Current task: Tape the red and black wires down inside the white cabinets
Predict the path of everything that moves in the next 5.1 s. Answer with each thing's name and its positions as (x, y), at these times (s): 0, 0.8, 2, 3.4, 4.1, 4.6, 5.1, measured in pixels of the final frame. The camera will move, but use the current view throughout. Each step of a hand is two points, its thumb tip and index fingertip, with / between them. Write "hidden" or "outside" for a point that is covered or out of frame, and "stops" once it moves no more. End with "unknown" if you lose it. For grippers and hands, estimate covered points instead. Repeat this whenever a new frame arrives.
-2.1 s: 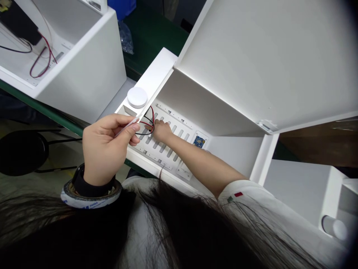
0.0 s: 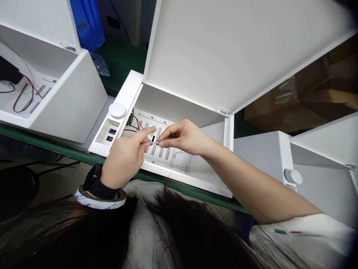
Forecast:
left hand: (147, 143)/(157, 128) (139, 137)/(137, 125) (141, 138)/(141, 125) (139, 138)/(138, 127) stops
right hand: (157, 146)/(156, 144) (158, 140)/(155, 140) (156, 139)/(154, 140) unknown

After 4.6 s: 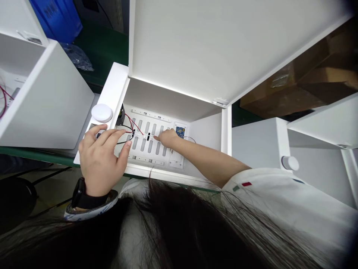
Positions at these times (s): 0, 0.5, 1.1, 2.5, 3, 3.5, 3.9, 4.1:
small white strip: hidden hidden hidden hidden hidden (241, 104) outside hidden
right hand: (162, 138)/(156, 137) (158, 139)/(149, 135) (159, 136)/(150, 135) (228, 120)/(216, 116) (239, 112)/(241, 108) (238, 110)/(239, 108) (348, 100)/(350, 102) (197, 127)/(194, 129)

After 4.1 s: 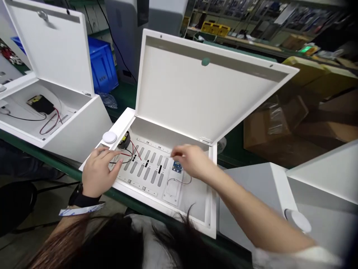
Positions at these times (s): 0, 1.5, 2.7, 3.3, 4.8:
right hand: (176, 157)/(174, 158) (147, 166)/(146, 168) (149, 169)/(152, 170) (151, 168)/(151, 166) unknown

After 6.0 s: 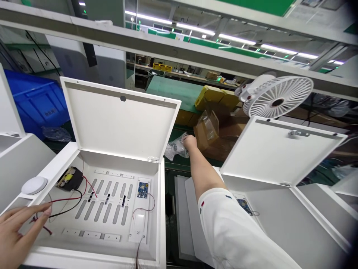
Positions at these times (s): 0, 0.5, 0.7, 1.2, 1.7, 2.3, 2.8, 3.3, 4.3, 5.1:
small white strip: hidden (190, 138) (142, 172) (68, 200) (57, 215) (116, 193) (119, 200) stops
small white strip: hidden (194, 136) (148, 167) (59, 216) (41, 220) (17, 207) (17, 209) (17, 210) (19, 209) (20, 208)

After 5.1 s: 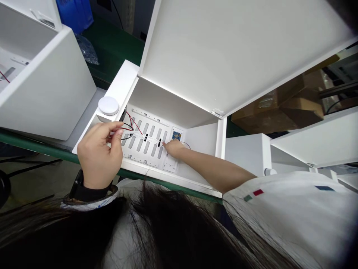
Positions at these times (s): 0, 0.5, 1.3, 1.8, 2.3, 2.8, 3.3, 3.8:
small white strip: (116, 131) (116, 131) (115, 132) (140, 132) (163, 140) (159, 143) stops
left hand: (120, 132)/(123, 123) (121, 133)/(124, 123) (121, 132)/(125, 124) (141, 132)/(140, 124) (128, 135)/(128, 124) (130, 137)/(130, 129) stops
right hand: (169, 149)/(164, 144) (169, 145)/(163, 140) (174, 151)/(165, 144) (158, 136)/(153, 129) (169, 140)/(165, 141) (164, 145)/(159, 144) (164, 146)/(158, 145) (158, 144)/(161, 145)

